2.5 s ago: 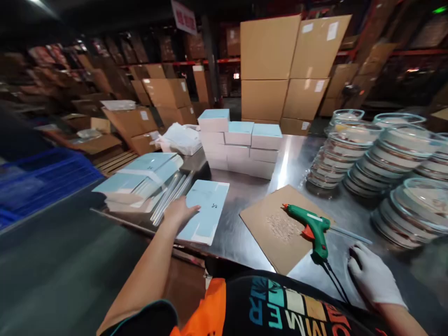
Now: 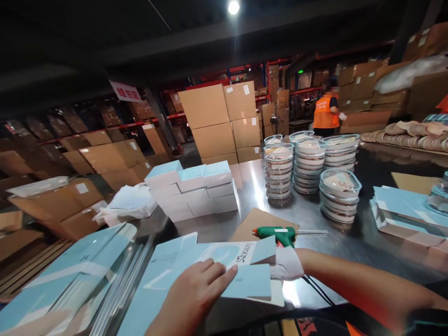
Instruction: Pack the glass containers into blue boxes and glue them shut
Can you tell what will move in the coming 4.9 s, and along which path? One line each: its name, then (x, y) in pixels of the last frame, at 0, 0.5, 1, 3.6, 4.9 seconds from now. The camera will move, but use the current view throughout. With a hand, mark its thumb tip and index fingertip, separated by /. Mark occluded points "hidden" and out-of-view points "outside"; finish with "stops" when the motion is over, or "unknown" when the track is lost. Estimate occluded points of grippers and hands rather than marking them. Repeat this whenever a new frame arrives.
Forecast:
light blue cardboard box: (234, 269) (251, 256) (238, 239) (244, 259) (248, 258)
green hot glue gun: (279, 234) (279, 234) (279, 234) (283, 242) (282, 232)
left hand: (214, 274)/(232, 266) (239, 264)/(243, 240) (238, 263)/(218, 235) (223, 240)/(219, 229) (246, 260)/(247, 241)

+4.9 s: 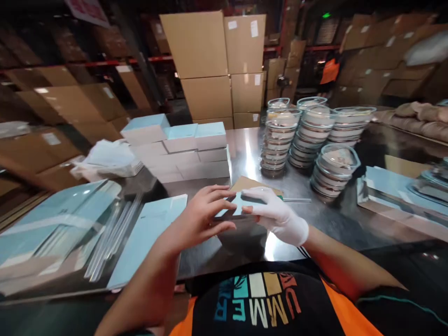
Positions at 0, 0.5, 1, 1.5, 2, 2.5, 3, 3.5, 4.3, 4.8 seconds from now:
light blue cardboard box: (242, 224) (205, 156) (242, 188) (243, 201) (250, 216) (244, 217) (234, 217) (234, 214) (237, 217) (240, 221)
green hot glue gun: (279, 198) (279, 198) (279, 198) (279, 198) (276, 200) (274, 202) (272, 203) (289, 193) (275, 193) (263, 203)
glass container with lid: (340, 159) (333, 155) (327, 152) (305, 179) (238, 214) hidden hidden hidden hidden hidden
left hand: (239, 225)/(242, 208) (194, 189)/(162, 164) (225, 216)/(215, 191) (230, 224)/(220, 199) (235, 235)/(224, 204) (234, 237)/(230, 214) (213, 218)/(211, 205) (216, 213)/(211, 203) (218, 212)/(214, 203) (218, 212)/(217, 203)

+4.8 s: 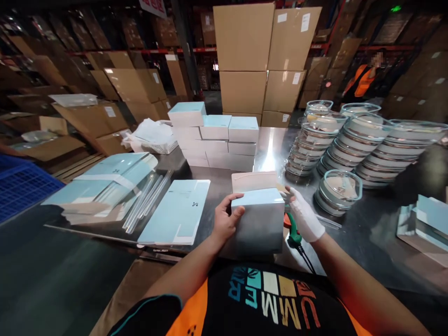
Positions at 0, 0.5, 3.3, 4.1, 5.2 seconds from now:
light blue cardboard box: (258, 219) (253, 221) (216, 115) stops
light blue cardboard box: (178, 211) (178, 211) (183, 207) (277, 210) (279, 209)
left hand: (244, 205)/(242, 196) (241, 215)/(233, 205) (184, 209)/(169, 197) (251, 224)/(243, 230) (258, 216)/(253, 187)
right hand: (287, 196)/(282, 191) (266, 220)/(268, 201) (268, 225)/(265, 223) (315, 198)/(307, 191) (311, 201)/(302, 190)

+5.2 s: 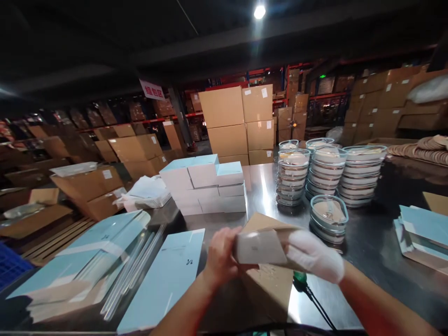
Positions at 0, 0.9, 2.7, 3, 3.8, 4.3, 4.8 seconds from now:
light blue cardboard box: (262, 246) (251, 242) (249, 259) (261, 255) (254, 257) (238, 171) (311, 200)
green hot glue gun: (300, 278) hidden (291, 251) (297, 263) stops
glass container with lid: (329, 210) (329, 210) (329, 210) (329, 210) (329, 210) (328, 210) (345, 209)
left hand: (252, 259)/(241, 228) (247, 267)/(235, 242) (230, 236)/(227, 224) (247, 245)/(243, 230) (253, 257)/(244, 250) (227, 207)/(198, 186) (294, 220)/(303, 222)
right hand: (290, 232)/(283, 222) (272, 226)/(273, 207) (291, 237)/(297, 249) (271, 222)/(267, 209) (269, 251)/(257, 238) (323, 218)/(327, 218) (329, 224)/(325, 212)

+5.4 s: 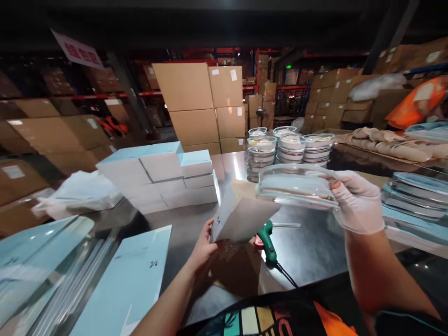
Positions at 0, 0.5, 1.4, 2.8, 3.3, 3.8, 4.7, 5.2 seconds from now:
light blue cardboard box: (242, 213) (234, 237) (236, 232) (223, 235) (223, 236) (218, 239) (219, 243) (228, 240)
green hot glue gun: (265, 235) (265, 235) (265, 235) (243, 222) (249, 225) (254, 226) (250, 226) (247, 226)
glass container with lid: (298, 188) (225, 229) hidden hidden hidden hidden hidden hidden
right hand: (326, 181)/(320, 179) (254, 233)/(257, 198) (250, 214)/(252, 202) (244, 231)/(246, 230) unknown

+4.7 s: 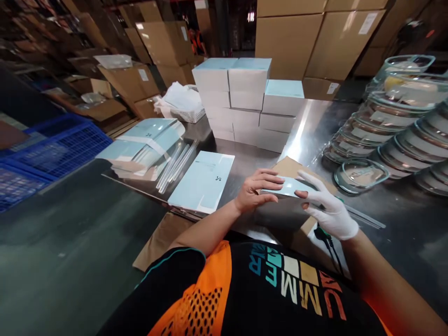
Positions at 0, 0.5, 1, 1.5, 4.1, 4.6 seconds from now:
light blue cardboard box: (281, 199) (290, 200) (288, 200) (287, 200) (294, 72) (294, 72)
light blue cardboard box: (204, 181) (204, 181) (204, 181) (204, 181) (206, 178) (237, 156)
left hand: (278, 203)/(283, 190) (279, 214)/(284, 179) (282, 206)/(288, 189) (267, 199)/(280, 183) (203, 178)/(191, 164) (214, 160)/(220, 162)
right hand: (302, 204)/(294, 194) (294, 212)/(316, 178) (289, 211)/(305, 181) (289, 213)/(298, 188) unknown

